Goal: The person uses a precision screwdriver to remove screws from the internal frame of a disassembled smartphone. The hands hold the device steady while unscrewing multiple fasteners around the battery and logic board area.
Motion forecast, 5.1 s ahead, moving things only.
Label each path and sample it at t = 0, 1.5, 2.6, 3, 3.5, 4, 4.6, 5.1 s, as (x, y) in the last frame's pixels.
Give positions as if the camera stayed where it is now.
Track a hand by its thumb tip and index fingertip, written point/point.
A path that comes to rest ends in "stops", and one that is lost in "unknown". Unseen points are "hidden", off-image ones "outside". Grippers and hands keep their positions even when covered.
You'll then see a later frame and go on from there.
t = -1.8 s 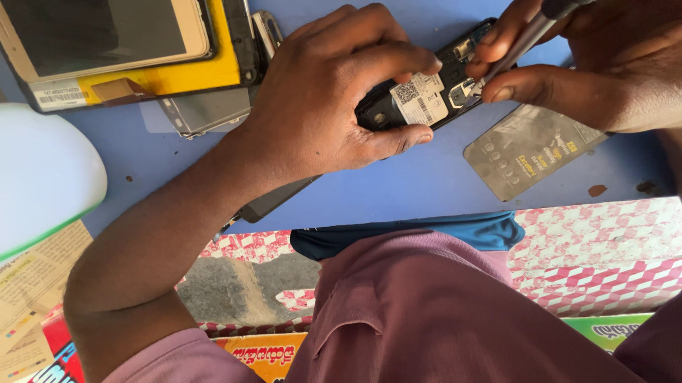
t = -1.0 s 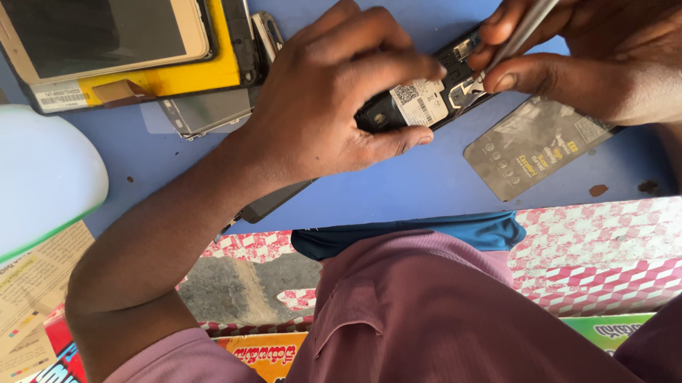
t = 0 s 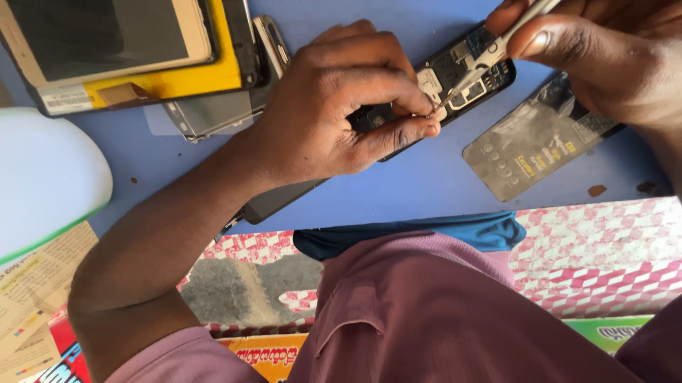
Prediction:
silver precision screwdriver: (505, 41) (541, 46) (530, 37) (537, 36) (534, 36) (534, 38) (537, 39) (540, 41)
left hand: (433, 133)/(420, 117) (425, 126)/(411, 115) (421, 137)/(422, 103) (419, 135)/(419, 98) (421, 132)/(421, 97) (419, 132)/(418, 100) stops
right hand: (532, 36)/(526, 31) (503, 74)/(525, 38) (519, 57)/(532, 36) (516, 63)/(524, 30) (506, 65)/(517, 34) (502, 67)/(519, 41) (503, 75)/(516, 46) (508, 76)/(518, 47)

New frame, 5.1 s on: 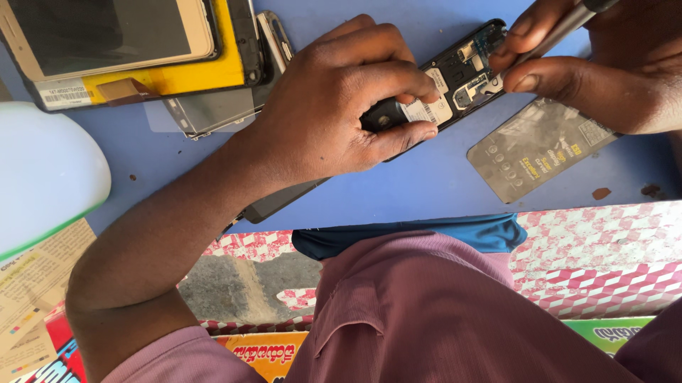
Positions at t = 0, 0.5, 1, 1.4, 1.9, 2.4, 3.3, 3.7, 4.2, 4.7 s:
silver precision screwdriver: (548, 41) (550, 45) (546, 44) (522, 32) (506, 42) (504, 43) hidden hidden hidden hidden
right hand: (514, 77)/(526, 47) (511, 81)/(524, 49) (516, 74)/(526, 43) (520, 36)/(523, 25) (509, 22)/(501, 22) (508, 14)/(500, 20) unknown

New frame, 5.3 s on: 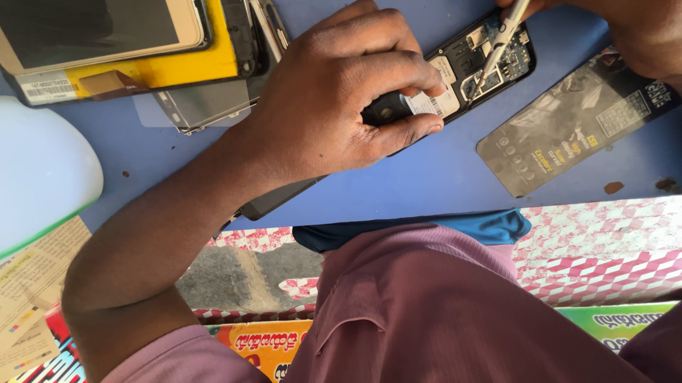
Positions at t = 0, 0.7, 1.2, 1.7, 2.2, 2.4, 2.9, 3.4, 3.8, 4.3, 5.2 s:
left hand: (430, 126)/(425, 94) (429, 126)/(424, 94) (423, 132)/(453, 111) (418, 136)/(451, 121) (420, 133)/(448, 122) (416, 131)/(450, 120) (413, 127)/(449, 122) (412, 127)/(446, 121) (399, 127)/(440, 118) (410, 126)/(444, 114) (406, 133)/(442, 117)

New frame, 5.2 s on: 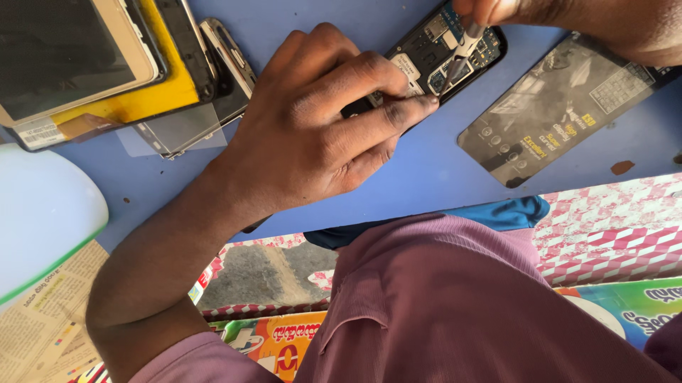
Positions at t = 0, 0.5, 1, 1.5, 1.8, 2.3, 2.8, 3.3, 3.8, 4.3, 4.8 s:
silver precision screwdriver: hidden hidden hidden hidden hidden (480, 89) (492, 137) (486, 153) (492, 154) (499, 125) (483, 149)
left hand: (391, 130)/(423, 110) (390, 132)/(422, 115) (390, 131)/(426, 113) (391, 129)/(424, 114) (392, 130)/(426, 113) (389, 130)/(413, 114) (396, 127)/(414, 114) (406, 122)/(413, 113) (399, 118)/(411, 105) (402, 114)/(417, 99) (406, 114)/(412, 99)

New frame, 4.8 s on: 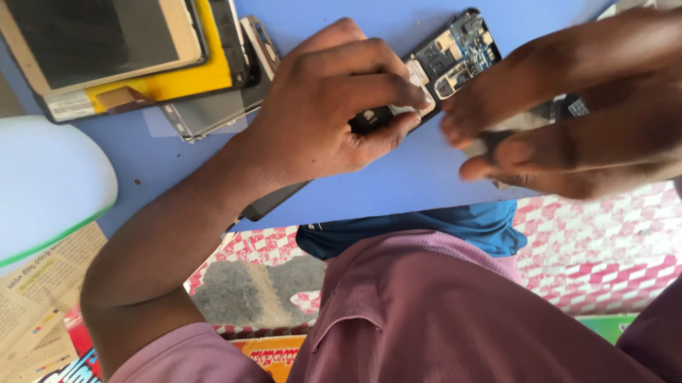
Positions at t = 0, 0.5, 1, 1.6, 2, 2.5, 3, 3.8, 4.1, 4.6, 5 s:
silver precision screwdriver: (482, 143) (489, 105) (482, 113) (500, 113) (498, 119) (496, 113) (497, 126) (505, 100) (569, 8) outside outside
left hand: (409, 121)/(417, 105) (408, 122)/(411, 105) (414, 125)/(415, 97) (415, 124)/(416, 94) (414, 125)/(413, 94) (419, 126)/(418, 89) (421, 128)/(419, 90) (418, 128)/(418, 91) (416, 128)/(415, 91) (417, 127)/(415, 91) (417, 136)/(427, 98)
right hand: (496, 174)/(477, 153) (507, 148)/(491, 122) (479, 150)/(450, 126) (514, 138)/(466, 110) (520, 117)/(482, 107) (512, 130)/(497, 119) (509, 146)/(455, 113) (478, 116)/(492, 68) (543, 30)/outside outside (518, 18)/outside

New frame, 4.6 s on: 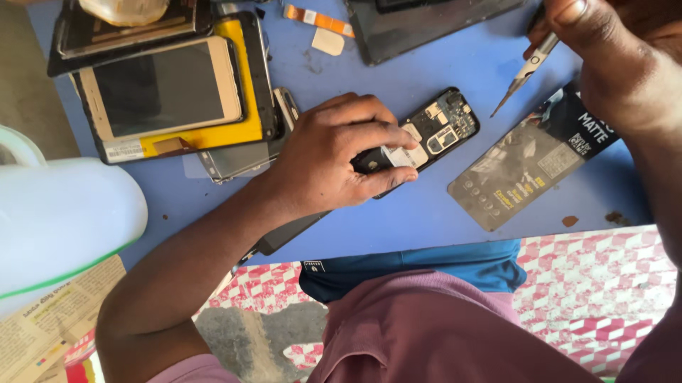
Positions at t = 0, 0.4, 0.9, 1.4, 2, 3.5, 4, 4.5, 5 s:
silver precision screwdriver: (543, 50) (511, 71) (492, 87) (495, 89) (506, 81) (542, 21) (538, 23) (533, 27) (515, 31)
left hand: (413, 176)/(411, 145) (414, 183)/(421, 151) (414, 185)/(428, 163) (412, 188)/(432, 165) (411, 187)/(430, 164) (360, 91)/(360, 59) (361, 93)/(358, 62) (371, 84)/(361, 71) (381, 114)/(382, 98)
right hand: (569, 24)/(553, 36) (492, 92)/(541, 27) (476, 118)/(537, 29) (486, 122)/(558, 19) (492, 105)/(521, 51) (543, 21)/(548, 16) (548, 22)/(550, 8) (534, 22)/(551, 13) (526, 19)/(529, 17)

